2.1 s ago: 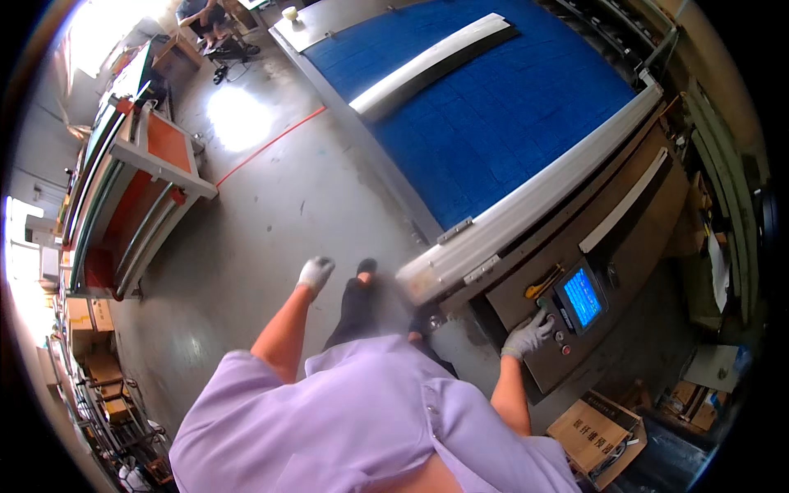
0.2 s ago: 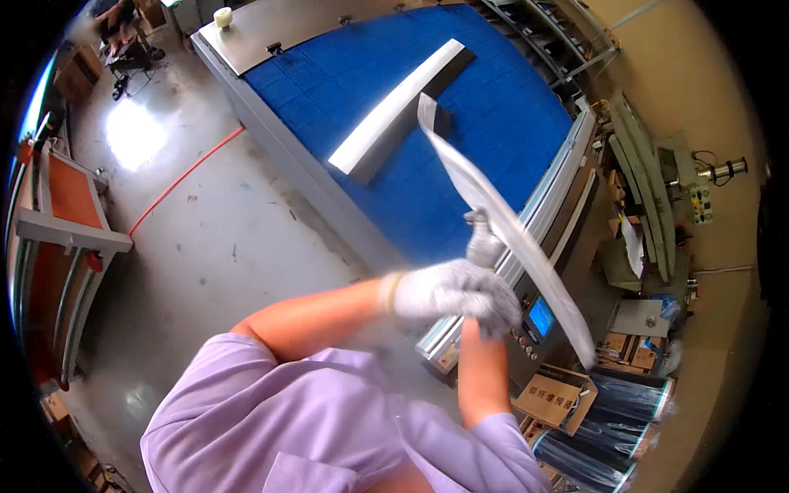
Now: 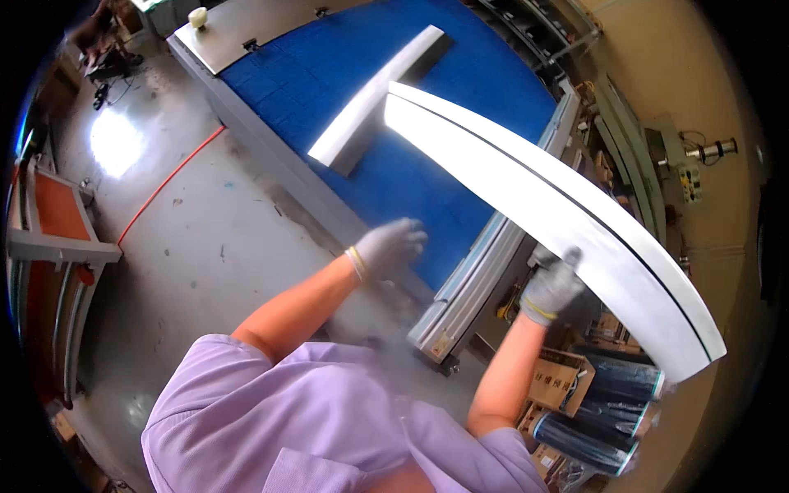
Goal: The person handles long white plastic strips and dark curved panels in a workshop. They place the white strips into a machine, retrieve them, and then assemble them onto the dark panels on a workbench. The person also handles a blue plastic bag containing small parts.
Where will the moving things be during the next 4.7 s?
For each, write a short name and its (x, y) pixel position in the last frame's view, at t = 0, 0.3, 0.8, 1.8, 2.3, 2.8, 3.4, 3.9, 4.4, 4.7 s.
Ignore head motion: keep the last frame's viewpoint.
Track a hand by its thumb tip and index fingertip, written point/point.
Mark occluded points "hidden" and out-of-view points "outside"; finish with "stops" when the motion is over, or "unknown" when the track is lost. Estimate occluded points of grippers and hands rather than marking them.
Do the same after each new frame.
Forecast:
long white and black strip: (570, 207) (523, 281) (484, 319) (509, 245) (471, 233) (457, 236) (459, 238) (452, 226) (469, 223) (473, 225)
left hand: (408, 238)/(422, 234) (342, 192)/(363, 193) (366, 293)/(370, 274) (483, 329)/(485, 321) (437, 304)/(432, 305) (424, 313)/(417, 297) (441, 299)/(433, 300) (435, 301)/(421, 304) (442, 303)/(438, 306) (444, 304)/(440, 307)
right hand: (569, 253)/(567, 240) (593, 355)/(591, 339) (563, 349)/(558, 341) (511, 267)/(509, 270) (483, 246)/(479, 246) (457, 242)/(456, 240) (466, 240)/(468, 248) (469, 255)/(468, 250) (444, 245)/(453, 244) (448, 241)/(457, 243)

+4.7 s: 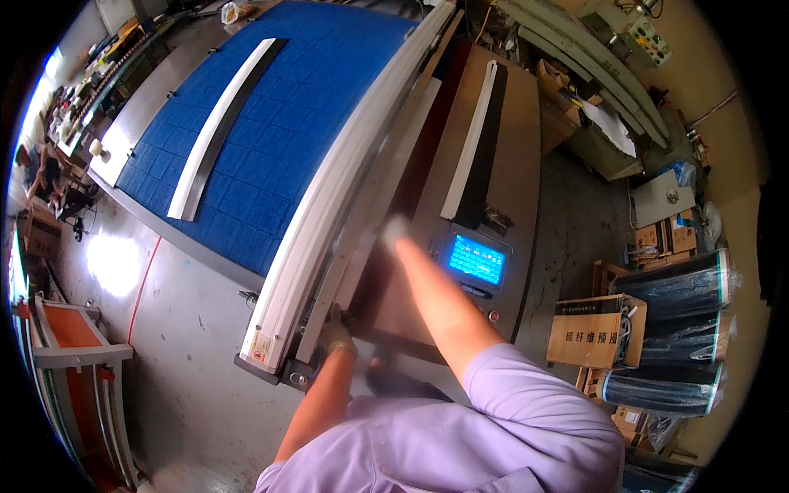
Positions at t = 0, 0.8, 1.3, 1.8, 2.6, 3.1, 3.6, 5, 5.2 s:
long white and black strip: (382, 200) (386, 194) (365, 229) (357, 242) (363, 224) stops
left hand: (337, 306)/(338, 311) (338, 305)/(342, 312) (336, 309)/(330, 310) (333, 308)/(333, 311) (350, 331)/(356, 335) (239, 266)/(219, 234) (245, 264)/(223, 233) unknown
right hand: (366, 231)/(383, 228) (372, 238)/(386, 203) (378, 234)/(388, 196) (421, 284)/(424, 281) (433, 311)/(440, 293) (428, 312)/(440, 294) (431, 309)/(441, 294) (436, 298)/(453, 294) (437, 299)/(453, 293)

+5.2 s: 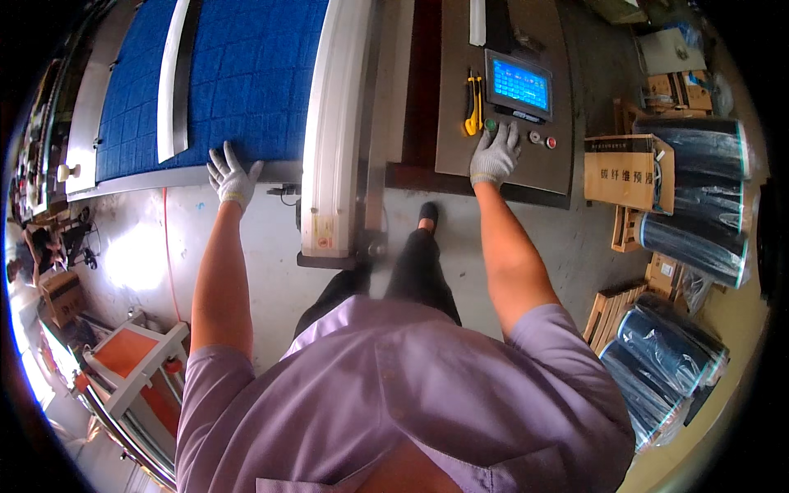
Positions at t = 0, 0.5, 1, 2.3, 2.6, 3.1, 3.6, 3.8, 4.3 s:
long white and black strip: (398, 68) (398, 68) (398, 68) (539, 0) (669, 57) outside outside outside outside
thin white offcut strips: hidden hidden hidden hidden (375, 42) (375, 42) (375, 42) (375, 42) (338, 73)
left hand: (260, 162)/(225, 143) (261, 163)/(227, 143) (364, 188)/(364, 177) (600, 160)/(565, 94) (460, 120)/(422, 80) (503, 137)/(498, 138) (507, 59)/(496, 60) (477, 79)/(461, 82) (356, 148)/(351, 165)
right hand: (489, 132)/(504, 123) (490, 133)/(505, 125) (487, 132)/(502, 124) (569, 23)/(567, 21) unknown

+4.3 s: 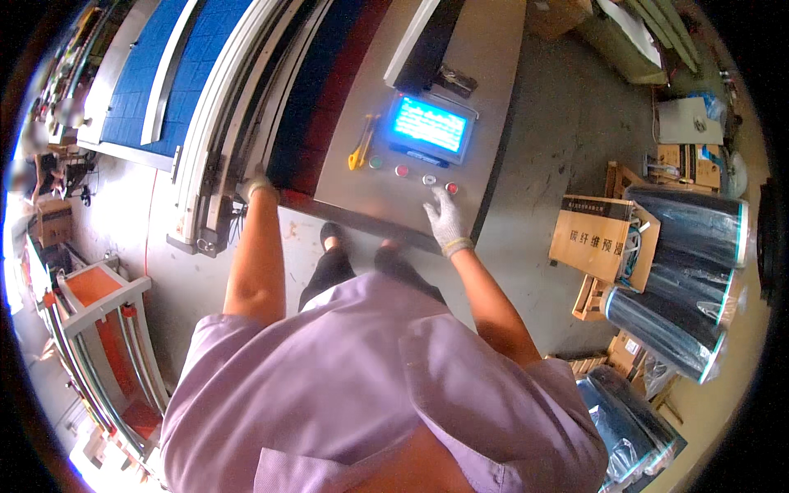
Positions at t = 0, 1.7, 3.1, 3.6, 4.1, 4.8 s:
thin white offcut strips: (277, 92) (693, 260) hidden hidden hidden hidden
left hand: (256, 162)/(258, 175) (423, 318)/(423, 312) (454, 368)/(441, 375) (379, 408)/(383, 412) (313, 379)/(314, 383) (150, 164)/(156, 167)
right hand: (429, 205)/(433, 191) (695, 283)/(691, 269) (585, 262)/(581, 264) (378, 208)/(381, 194) (368, 184)/(370, 162) (384, 210)/(396, 195)

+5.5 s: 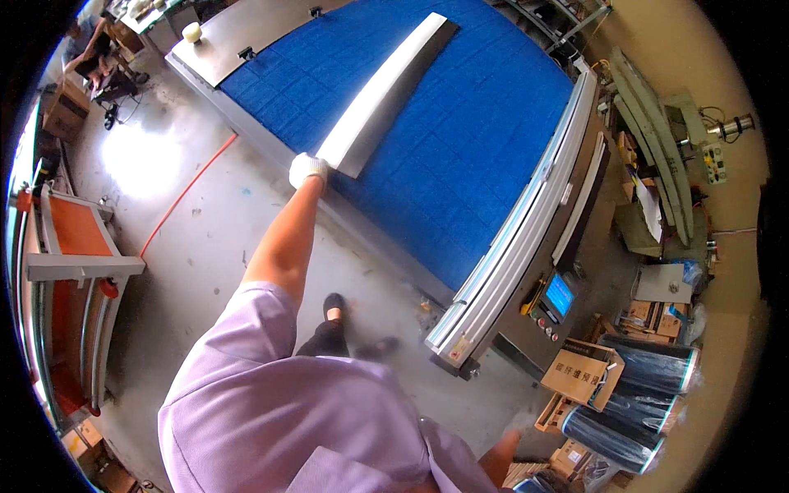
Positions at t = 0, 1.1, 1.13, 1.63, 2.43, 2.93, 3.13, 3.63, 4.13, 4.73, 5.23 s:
long white and black strip: (388, 94) (403, 142) (406, 146) (643, 139) (551, 341) (561, 240) (537, 238) (504, 236) (481, 245) (510, 229) (504, 219)
left hand: (328, 160)/(322, 161) (340, 236)/(351, 225) (342, 243)/(355, 231) (318, 169)/(302, 152) (441, 365)/(450, 357) (525, 324)/(524, 326) (502, 317)/(501, 319) (477, 306)/(468, 301) (466, 304)/(451, 303) (469, 302)/(457, 301) (462, 304)/(449, 301)
right hand: (522, 411)/(526, 410) (412, 195)/(418, 158) (411, 189)/(410, 159) (693, 192)/(681, 158) (613, 345)/(611, 333) (571, 273)/(566, 271) (527, 286)/(523, 289) (499, 257)/(503, 255) (482, 261)/(484, 263) (487, 275)/(489, 272) (478, 260)/(482, 260)

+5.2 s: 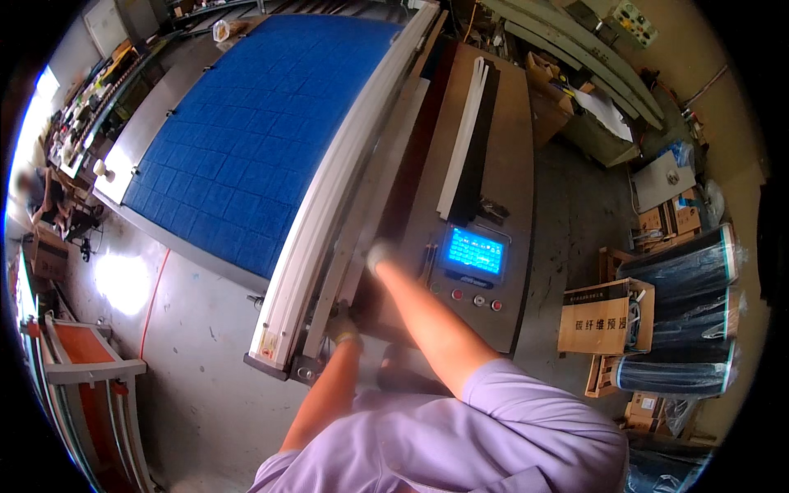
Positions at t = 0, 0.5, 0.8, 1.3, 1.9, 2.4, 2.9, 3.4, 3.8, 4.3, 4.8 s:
long white and black strip: (376, 197) (387, 196) (387, 196) (362, 241) (362, 247) (359, 241) (381, 193) (382, 191) (383, 191) (377, 199) (377, 199)
left hand: (348, 303)/(339, 306) (349, 300)/(348, 305) (355, 300)/(345, 302) (338, 303)/(335, 303) (345, 297)/(336, 300) (342, 298)/(340, 301) (342, 299)/(335, 304) (338, 305)/(333, 304) (345, 303)/(333, 302) (376, 315)/(368, 318) (377, 315)/(368, 318)
right hand: (370, 252)/(378, 249) (382, 266)/(382, 260) (377, 250)/(385, 249) (364, 264)/(374, 223) (364, 263)/(378, 224) (367, 262)/(377, 227) (363, 267)/(377, 230) (365, 267)/(376, 231) (373, 269)/(384, 243) (436, 298)/(440, 283) (434, 307)/(442, 288)

